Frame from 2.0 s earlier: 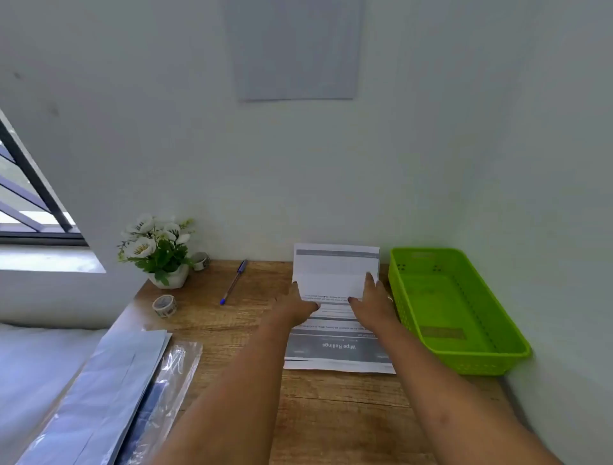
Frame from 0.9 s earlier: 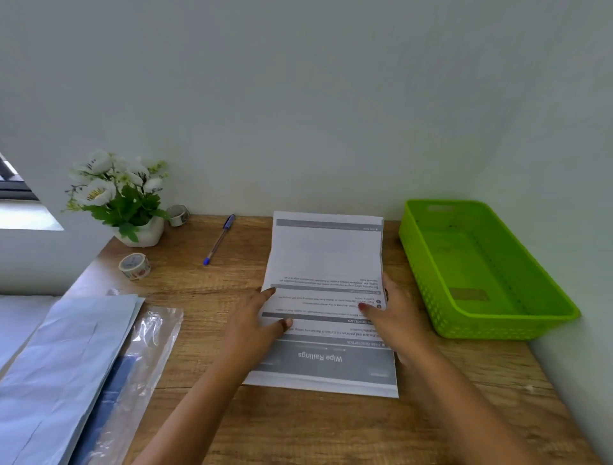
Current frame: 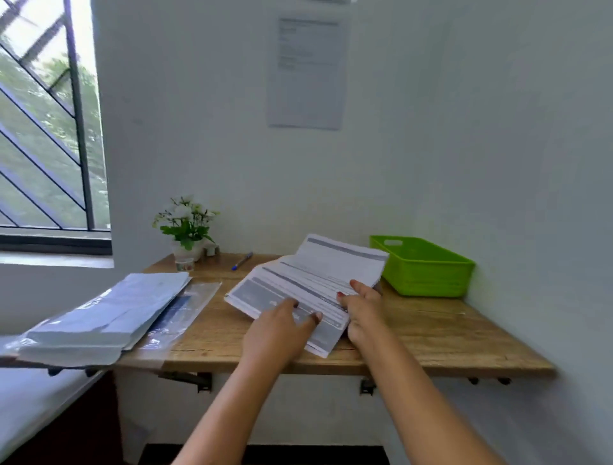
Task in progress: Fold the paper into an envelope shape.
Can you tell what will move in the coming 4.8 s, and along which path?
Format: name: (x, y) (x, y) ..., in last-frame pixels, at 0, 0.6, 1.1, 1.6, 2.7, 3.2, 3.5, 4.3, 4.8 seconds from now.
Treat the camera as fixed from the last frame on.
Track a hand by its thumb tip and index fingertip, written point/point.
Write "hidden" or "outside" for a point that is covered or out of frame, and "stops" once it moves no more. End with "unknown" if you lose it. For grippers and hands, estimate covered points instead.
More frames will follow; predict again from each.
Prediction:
printed sheet titled Wipe Railings: (308, 288) (345, 260) (301, 285) (311, 277) (347, 246) (308, 267) (314, 270) (313, 283) (320, 289)
creased sheet titled Store Kitchen Cloth: hidden (391, 313) (316, 335) (319, 320) (293, 268) hidden hidden hidden (294, 258)
left hand: (319, 308)/(294, 292) (300, 261)/(292, 245) (266, 268)/(268, 239) (281, 264)/(264, 241) (249, 272)/(252, 265) unknown
right hand: (337, 296)/(350, 280) (309, 275)/(329, 261) (330, 250)/(330, 239) (340, 277)/(351, 261) (360, 259)/(352, 259) (352, 267)/(339, 256) (358, 267)/(346, 256) (351, 251)/(352, 236) (354, 263)/(354, 243)

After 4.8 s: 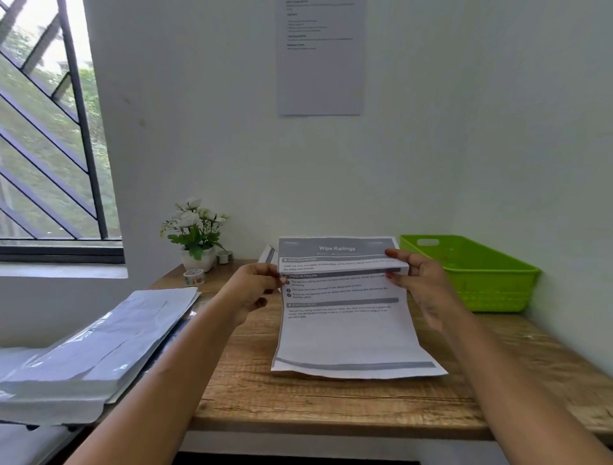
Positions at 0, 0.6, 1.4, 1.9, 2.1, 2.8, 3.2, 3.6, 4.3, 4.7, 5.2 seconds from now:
printed sheet titled Wipe Railings: (345, 309) (346, 322) (365, 335) (354, 340) (369, 337) (350, 332) (348, 326) (352, 330) (345, 327) (367, 322) (337, 328)
left hand: (284, 283)/(287, 278) (291, 297)/(292, 307) (328, 345)/(338, 317) (326, 354)/(328, 319) (327, 358)/(319, 316) (329, 333)/(324, 305) (329, 332)/(322, 301) (320, 333)/(316, 309) (322, 334)/(324, 320) (335, 335)/(332, 310) (314, 331)/(309, 311)
right hand: (385, 277)/(385, 251) (381, 289)/(381, 290) (399, 309)/(383, 303) (362, 320)/(360, 290) (319, 342)/(320, 312) (363, 327)/(359, 311) (365, 332)/(356, 301) (371, 338)/(373, 322) (374, 331)/(353, 313) (320, 322)/(325, 306) (348, 328)/(363, 306)

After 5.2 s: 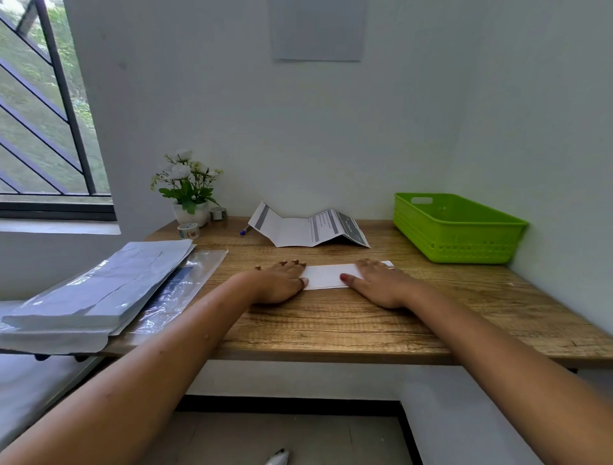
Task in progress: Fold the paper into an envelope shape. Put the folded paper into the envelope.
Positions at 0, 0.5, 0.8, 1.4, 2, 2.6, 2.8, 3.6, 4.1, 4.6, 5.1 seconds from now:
printed sheet titled Wipe Railings: (330, 276) (335, 274) (397, 272) (404, 268) (420, 264) stops
white envelope: (113, 280) (113, 280) (113, 280) (113, 280) (113, 280) (117, 277) (113, 276) (188, 221) (283, 275) (294, 272) (290, 266)
left hand: (308, 278)/(304, 262) (301, 282)/(284, 267) (359, 295)/(354, 292) (393, 288)/(388, 272) (226, 263)/(229, 244) (31, 325)/(34, 304) (17, 310)/(30, 300) (201, 252)/(168, 176) (335, 299)/(338, 258) (352, 297)/(341, 262) (321, 304)/(327, 246)
right hand: (341, 276)/(356, 258) (371, 268)/(385, 254) (352, 277)/(362, 270) (384, 263)/(393, 252) (224, 261)/(215, 251) (48, 338)/(73, 301) (50, 363)/(66, 302) (219, 201)/(200, 207) (359, 271)/(368, 251) (348, 291)/(337, 286) (328, 295)/(310, 286)

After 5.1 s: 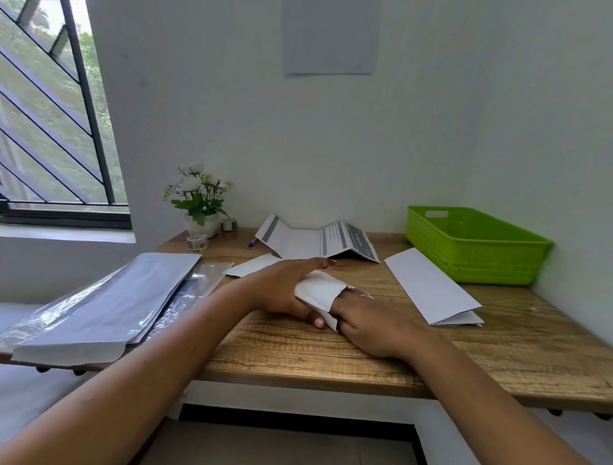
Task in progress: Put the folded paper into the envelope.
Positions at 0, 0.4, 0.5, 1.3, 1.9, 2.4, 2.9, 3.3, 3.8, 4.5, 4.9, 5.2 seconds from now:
printed sheet titled Wipe Railings: (433, 286) (433, 286) (433, 286) (433, 286) (433, 286) (433, 286) (421, 290) (409, 303) (414, 297) (421, 315) (418, 334) (409, 337)
white envelope: (295, 281) (290, 281) (286, 280) (321, 274) (293, 281) (309, 281) (311, 283) (310, 283) (305, 284) (300, 280) stops
left hand: (323, 324)/(332, 262) (323, 328)/(332, 269) (325, 330)/(331, 269) (333, 319)/(340, 259) (324, 320)/(330, 277) (330, 322)/(334, 270) (337, 318)/(336, 267) (370, 318)/(355, 274) (329, 296)/(337, 291) (352, 303)/(341, 297) (352, 314)/(337, 302) (353, 314)/(343, 298)
right hand: (331, 315)/(314, 304) (301, 307)/(294, 298) (287, 309)/(289, 302) (328, 306)/(327, 298) (325, 309)/(317, 311) (358, 305)/(345, 303) (402, 297)/(422, 276) (397, 316)/(408, 283) (426, 293)/(422, 282) (437, 312)/(414, 289) (383, 335)/(398, 312) (381, 340)/(381, 310)

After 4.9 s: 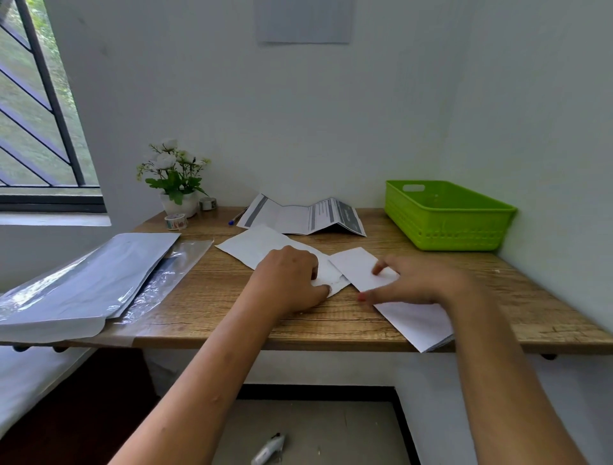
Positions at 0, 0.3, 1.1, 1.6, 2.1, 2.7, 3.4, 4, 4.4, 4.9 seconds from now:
printed sheet titled Wipe Railings: (393, 297) (384, 302) (392, 271) (367, 250) (382, 243) (363, 246) (380, 257) (360, 261) hidden hidden
left hand: (330, 282)/(317, 272) (332, 282)/(322, 268) (302, 259)/(304, 251) (312, 253)/(319, 243) (308, 254)/(317, 238) (312, 254)/(325, 250) (317, 259)/(332, 247) (310, 254)/(322, 241) (314, 255)/(327, 242) (334, 257)/(338, 231)
right hand: (359, 298)/(374, 278) (357, 303)/(358, 277) (398, 259)/(355, 257) (397, 250)/(376, 239) (395, 228)/(367, 222) (396, 242)/(366, 220) (364, 251)/(360, 242) (396, 265)/(366, 248) (325, 265)/(315, 255) (333, 262)/(331, 271)

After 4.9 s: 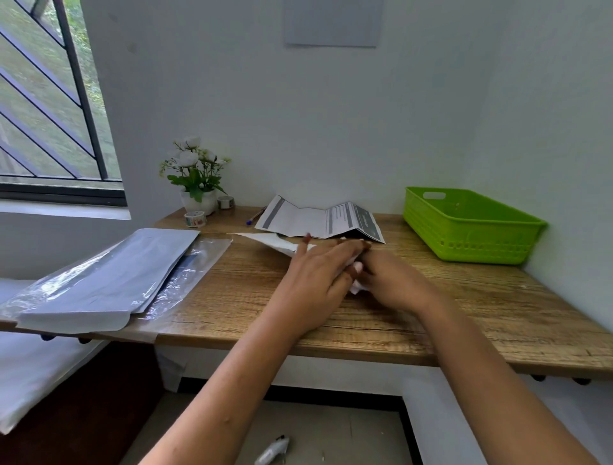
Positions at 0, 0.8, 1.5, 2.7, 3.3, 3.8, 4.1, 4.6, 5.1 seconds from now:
white envelope: (299, 252) (321, 227) (316, 227) (339, 163) (349, 262) (333, 267) (318, 264) (305, 259) (305, 259)
left hand: (359, 264)/(362, 238) (320, 206)/(325, 208) (314, 193)/(316, 207) (299, 131)/(279, 98) (323, 279)/(319, 278) (361, 281)/(353, 255) (350, 280)/(345, 255) (294, 228)/(285, 216) (182, 232)/(187, 212)
right hand: (355, 268)/(352, 278) (398, 205)/(393, 209) (394, 208)/(401, 191) (355, 201)/(378, 176) (394, 243)/(396, 225) (373, 256)/(379, 241) (357, 267)/(371, 251) (294, 236)/(309, 225) (209, 225)/(201, 212)

